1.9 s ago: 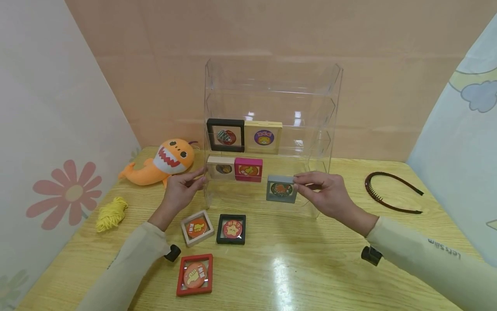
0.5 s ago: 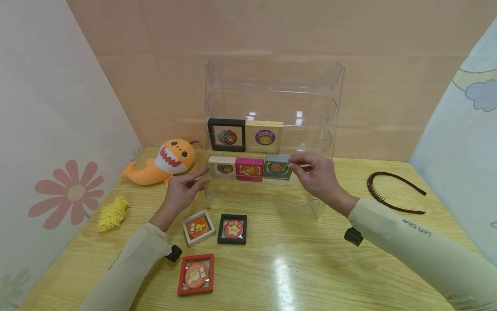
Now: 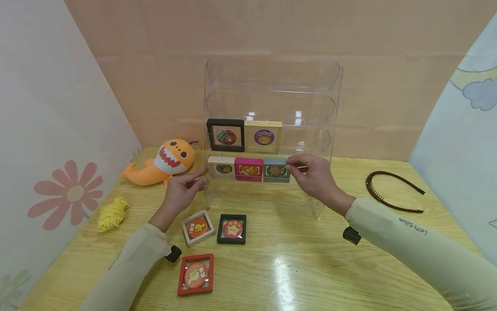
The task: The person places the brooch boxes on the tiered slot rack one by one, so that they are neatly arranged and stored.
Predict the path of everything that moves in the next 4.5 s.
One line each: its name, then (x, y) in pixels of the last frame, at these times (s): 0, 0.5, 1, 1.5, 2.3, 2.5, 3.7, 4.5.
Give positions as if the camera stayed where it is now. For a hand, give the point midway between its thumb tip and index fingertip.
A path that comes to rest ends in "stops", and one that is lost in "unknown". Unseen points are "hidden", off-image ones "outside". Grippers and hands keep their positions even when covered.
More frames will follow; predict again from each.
black box with red star brooch: (231, 229) (231, 229) (231, 229) (231, 229) (231, 229) (231, 229) (234, 232) (236, 238)
right hand: (292, 167) (291, 168) (291, 169) (290, 169) (272, 184) (262, 202) (245, 229) (246, 236)

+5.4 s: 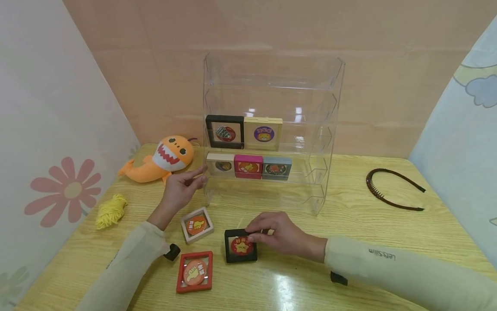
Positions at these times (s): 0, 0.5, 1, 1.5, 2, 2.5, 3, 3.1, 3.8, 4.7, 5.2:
black box with red star brooch: (241, 245) (254, 244) (272, 222) (297, 181) (314, 153) (310, 157) (307, 161) (306, 163) (305, 166) (303, 170) (303, 170)
right hand: (250, 240) (265, 240) (286, 219) (315, 179) (334, 150) (329, 153) (323, 159) (322, 161) (319, 165) stops

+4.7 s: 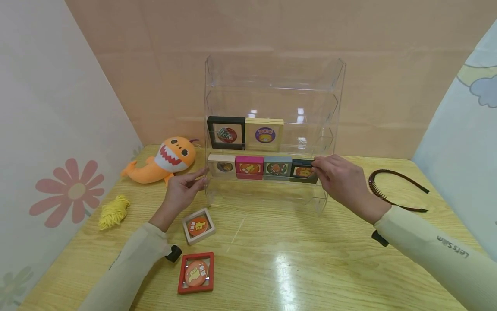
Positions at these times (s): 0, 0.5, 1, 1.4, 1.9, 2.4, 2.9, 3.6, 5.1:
red brooch box: (196, 273) (196, 273) (196, 273) (196, 273) (196, 273) (196, 273) (195, 272) (197, 276) (238, 209)
right hand: (319, 169) (317, 168) (318, 166) (302, 170) (247, 219) (218, 258) (208, 268) (206, 274) (248, 205)

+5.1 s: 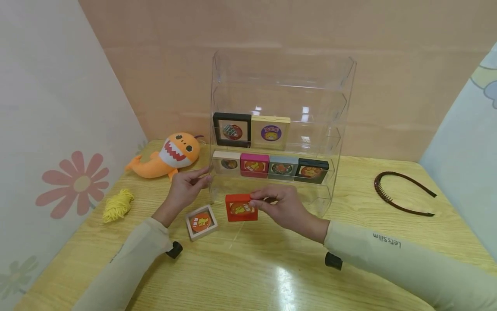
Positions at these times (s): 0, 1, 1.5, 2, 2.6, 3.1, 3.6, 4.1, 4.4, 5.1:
red brooch box: (241, 207) (234, 181) (230, 186) (226, 190) stops
white box with orange brooch: (201, 222) (201, 222) (201, 222) (201, 222) (201, 222) (201, 222) (201, 222) (201, 222) (201, 223) (204, 234)
right hand: (252, 204) (245, 181) (238, 185) (235, 189) (235, 189) (238, 189) (229, 197) (215, 218) (211, 219) (213, 226)

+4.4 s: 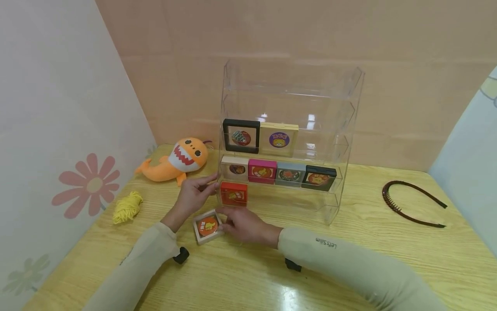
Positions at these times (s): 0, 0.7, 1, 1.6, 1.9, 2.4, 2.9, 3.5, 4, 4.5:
white box with orange brooch: (208, 226) (211, 238) (211, 243) (215, 252) (218, 255) (249, 234) (266, 198) (265, 184) (263, 191) (260, 194)
right hand: (218, 222) (220, 229) (221, 239) (225, 249) (230, 249) (262, 229) (281, 197) (281, 184) (277, 190) (274, 194)

